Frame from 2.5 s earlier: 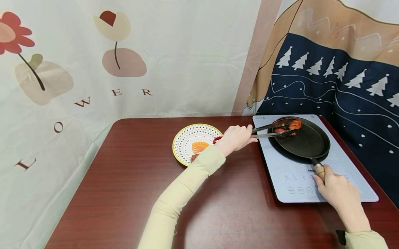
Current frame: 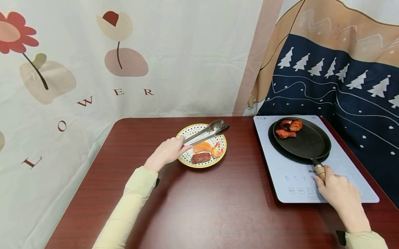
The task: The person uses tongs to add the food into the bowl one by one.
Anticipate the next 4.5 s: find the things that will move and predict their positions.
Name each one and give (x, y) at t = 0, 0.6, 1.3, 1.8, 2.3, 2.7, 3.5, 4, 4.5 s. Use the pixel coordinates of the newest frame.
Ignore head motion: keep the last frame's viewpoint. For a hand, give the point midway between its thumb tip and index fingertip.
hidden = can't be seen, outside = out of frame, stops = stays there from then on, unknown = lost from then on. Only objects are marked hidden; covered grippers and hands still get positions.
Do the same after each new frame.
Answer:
metal tongs with red handle: (198, 136) (182, 144) (179, 146) (178, 143) (176, 148) (177, 146) (181, 141) (191, 140) (209, 137)
orange salmon piece: (203, 147) (203, 147) (203, 147) (199, 145) (197, 144) (199, 143) (204, 138) (216, 137) (234, 134)
left hand: (182, 146) (162, 152) (159, 154) (157, 152) (157, 156) (158, 156) (161, 152) (171, 149) (191, 145)

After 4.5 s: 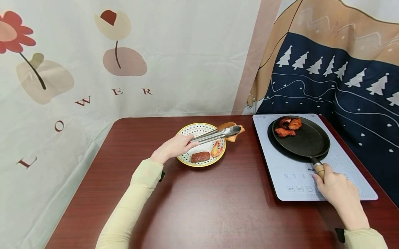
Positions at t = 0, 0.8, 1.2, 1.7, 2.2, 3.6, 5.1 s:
metal tongs with red handle: (209, 136) (236, 135) (249, 135) (257, 135) (266, 139) (259, 131) (204, 134)
orange salmon piece: (233, 133) (260, 135) (274, 135) (285, 136) (293, 141) stops
left hand: (190, 144) (216, 142) (228, 141) (239, 141) (248, 144) (240, 140) (187, 143)

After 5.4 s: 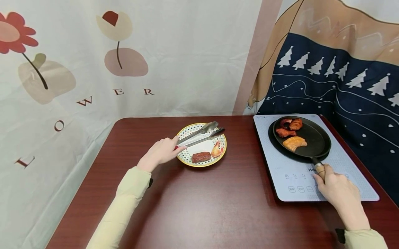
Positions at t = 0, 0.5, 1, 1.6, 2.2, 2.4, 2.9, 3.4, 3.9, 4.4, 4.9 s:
metal tongs with red handle: (193, 138) (184, 149) (178, 155) (177, 156) (177, 155) (177, 154) (176, 150) (175, 148) (175, 149) (177, 150) (181, 154)
brown meat slab: (201, 157) (201, 157) (201, 157) (200, 155) (201, 151) (202, 150) (201, 142) (199, 139) (198, 140) (201, 141) (205, 143)
left hand: (176, 147) (163, 157) (158, 162) (156, 164) (157, 162) (158, 162) (158, 158) (157, 157) (159, 159) (161, 161) (165, 164)

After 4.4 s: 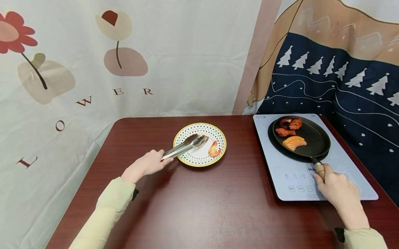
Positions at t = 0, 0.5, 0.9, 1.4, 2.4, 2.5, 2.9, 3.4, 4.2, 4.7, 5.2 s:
metal tongs with red handle: (176, 150) (181, 154) (183, 151) (190, 145) (221, 135) (226, 133) (242, 133) (261, 134) (281, 136) (287, 136) (290, 135)
brown meat slab: (201, 141) (205, 143) (206, 140) (212, 133) (246, 123) (251, 122) (267, 124) (289, 123) (306, 125) (310, 127) (313, 134)
left hand: (161, 161) (165, 164) (167, 161) (172, 156) (204, 143) (208, 143) (222, 141) (243, 142) (263, 143) (270, 143) (273, 142)

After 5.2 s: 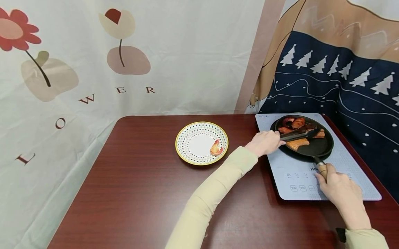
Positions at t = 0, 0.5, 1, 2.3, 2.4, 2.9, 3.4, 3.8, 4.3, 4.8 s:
metal tongs with red handle: (293, 135) (289, 131) (280, 126) (229, 129) (225, 131) (204, 145) (197, 153) (196, 157) stops
left hand: (275, 141) (272, 139) (264, 135) (214, 142) (209, 144) (188, 157) (181, 166) (179, 171) stops

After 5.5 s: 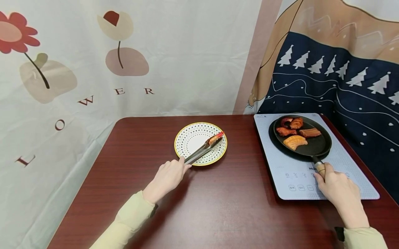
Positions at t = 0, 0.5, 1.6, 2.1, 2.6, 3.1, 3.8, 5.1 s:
metal tongs with red handle: (197, 154) (207, 151) (255, 149) (278, 148) (291, 150) (296, 152) (295, 143) (263, 139)
shrimp with red tail: (216, 138) (226, 135) (278, 134) (302, 134) (315, 139) (318, 141) (315, 146) (315, 146)
left hand: (179, 167) (189, 164) (236, 160) (259, 158) (272, 160) (277, 161) (275, 155) (246, 151)

